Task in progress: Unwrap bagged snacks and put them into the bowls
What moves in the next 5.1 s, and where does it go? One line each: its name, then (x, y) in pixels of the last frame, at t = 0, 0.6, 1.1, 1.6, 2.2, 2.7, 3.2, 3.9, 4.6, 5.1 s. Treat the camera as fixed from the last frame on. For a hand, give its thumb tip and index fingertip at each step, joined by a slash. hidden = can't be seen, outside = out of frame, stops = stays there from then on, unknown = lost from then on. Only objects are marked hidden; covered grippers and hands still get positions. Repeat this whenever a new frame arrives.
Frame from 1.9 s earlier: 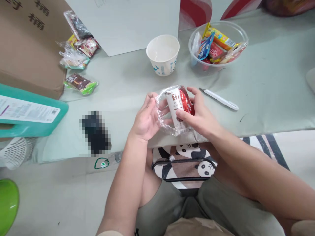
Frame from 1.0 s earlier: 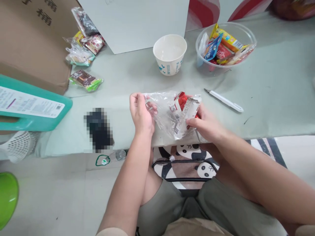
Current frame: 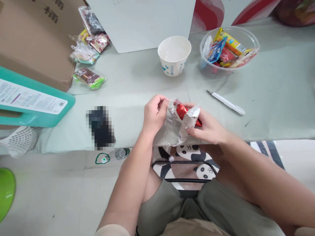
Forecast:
red and white snack packets: (188, 117) (187, 123) (213, 96) (257, 84) (229, 32) (215, 39) (222, 40) (229, 42) stops
clear plastic wrap sheet: (171, 122) (173, 122) (173, 114) (177, 105) (185, 105) (185, 106) (185, 106) (185, 108) (183, 117) (185, 103)
left hand: (171, 97)/(167, 106) (172, 103)/(172, 108) (151, 94)/(153, 101) (148, 91)/(148, 98) (156, 90)/(158, 95) (156, 91)/(158, 96) (155, 90)/(157, 95) (155, 89)/(156, 96) (165, 94)/(161, 92) (163, 87)/(164, 96)
right hand: (185, 130)/(177, 108) (188, 136)/(173, 118) (213, 102)/(204, 93) (272, 84)/(247, 86) (233, 37)/(237, 31) (212, 44)/(204, 34) (207, 44)/(207, 47) (176, 48)/(174, 52) (193, 106)/(192, 111) (208, 92)/(208, 94)

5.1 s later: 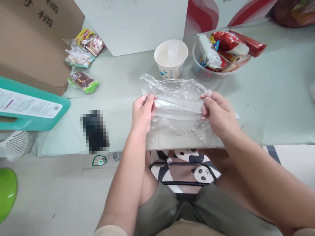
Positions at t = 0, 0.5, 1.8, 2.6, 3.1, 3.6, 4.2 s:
clear plastic wrap sheet: (177, 108) (171, 108) (172, 101) (170, 110) (179, 102) (215, 97) (170, 106)
left hand: (155, 93)/(156, 101) (146, 92)/(147, 103) (137, 94)/(139, 102) (131, 92)/(135, 107) (139, 95)/(136, 95) unknown
right hand: (200, 98)/(200, 100) (188, 108)/(194, 94) (192, 100)/(189, 110) (203, 95)/(201, 101) (213, 90)/(214, 101) (232, 92)/(231, 109) (213, 90)/(213, 94)

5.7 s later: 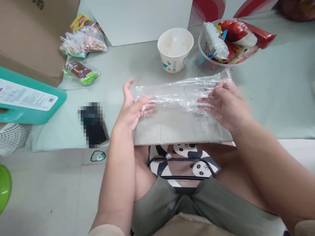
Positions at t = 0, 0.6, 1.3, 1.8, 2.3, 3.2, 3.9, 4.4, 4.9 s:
clear plastic wrap sheet: (182, 95) (181, 91) (170, 99) (169, 100) (161, 105) (173, 132) (187, 107) (179, 112) (181, 118)
left hand: (149, 96)/(135, 80) (147, 93)/(144, 87) (150, 104)/(141, 83) (146, 103)/(137, 83) (140, 98)/(130, 81) (162, 117)/(160, 89) (180, 108)/(175, 103) (164, 102)/(164, 98) (163, 107)/(167, 108)
right hand: (208, 86)/(217, 89) (207, 93)/(217, 83) (195, 107)/(189, 100) (199, 106)/(197, 108) (189, 129)/(192, 132) (172, 134)/(169, 124) (185, 101)/(196, 101) (186, 106)/(183, 96) (196, 96)/(193, 114)

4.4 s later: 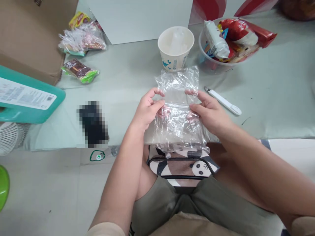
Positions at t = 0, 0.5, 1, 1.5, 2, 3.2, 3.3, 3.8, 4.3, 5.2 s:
clear plastic wrap sheet: (179, 111) (182, 117) (176, 118) (178, 108) (180, 106) (181, 103) (181, 100) (179, 101) (182, 106) (178, 104)
left hand: (165, 101)/(164, 97) (163, 106)/(167, 107) (166, 96)/(162, 95) (171, 107)/(164, 94) (168, 105)/(167, 99) (168, 101)/(161, 87) (167, 99)/(164, 92) (179, 104)/(177, 96) (182, 109)/(177, 98) (175, 109)/(173, 97)
right hand: (187, 105)/(183, 95) (196, 95)/(193, 113) (185, 113)/(187, 97) (182, 108)/(187, 107) (190, 101)/(193, 99) (185, 109)/(190, 108) (186, 107)/(190, 106) (186, 103)/(186, 97) (183, 106)/(187, 105) (175, 112)/(179, 103)

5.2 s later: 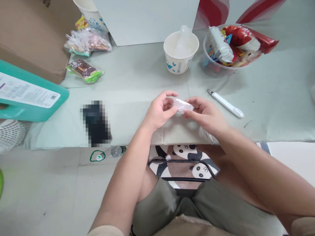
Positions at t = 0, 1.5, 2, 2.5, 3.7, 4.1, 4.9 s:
clear plastic wrap sheet: (182, 106) hidden hidden (179, 45) stops
plastic-wrapped green and brown snack bundle: (86, 70) (86, 70) (86, 70) (88, 83) (195, 89) (192, 91) (198, 93)
left hand: (180, 110)/(178, 98) (160, 100)/(160, 99) (144, 102)/(145, 105) unknown

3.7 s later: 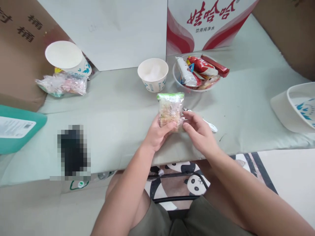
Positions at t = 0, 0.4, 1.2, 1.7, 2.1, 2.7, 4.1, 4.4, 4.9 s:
plastic-wrapped green and brown snack bundle: (170, 111) (169, 113) (175, 113) (160, 105) (151, 109) (167, 119) (177, 126) (180, 123) (170, 119)
white utility knife: (207, 123) (199, 119) (194, 127) (181, 142) (196, 121) (209, 121) stops
left hand: (179, 122)/(175, 114) (178, 121)/(174, 114) (181, 121)/(169, 104) (166, 111)/(152, 98) (152, 112)/(144, 99) (174, 118)/(164, 111) (178, 131)/(176, 115) (180, 126)/(173, 110) (180, 126)/(162, 110)
right hand: (184, 122)/(181, 114) (205, 124)/(204, 122) (194, 134)/(188, 135) (178, 153)/(177, 156) (203, 130)/(198, 126) (185, 137)/(180, 136) (192, 125)/(193, 125) (187, 128)/(189, 127) (182, 138)/(183, 136)

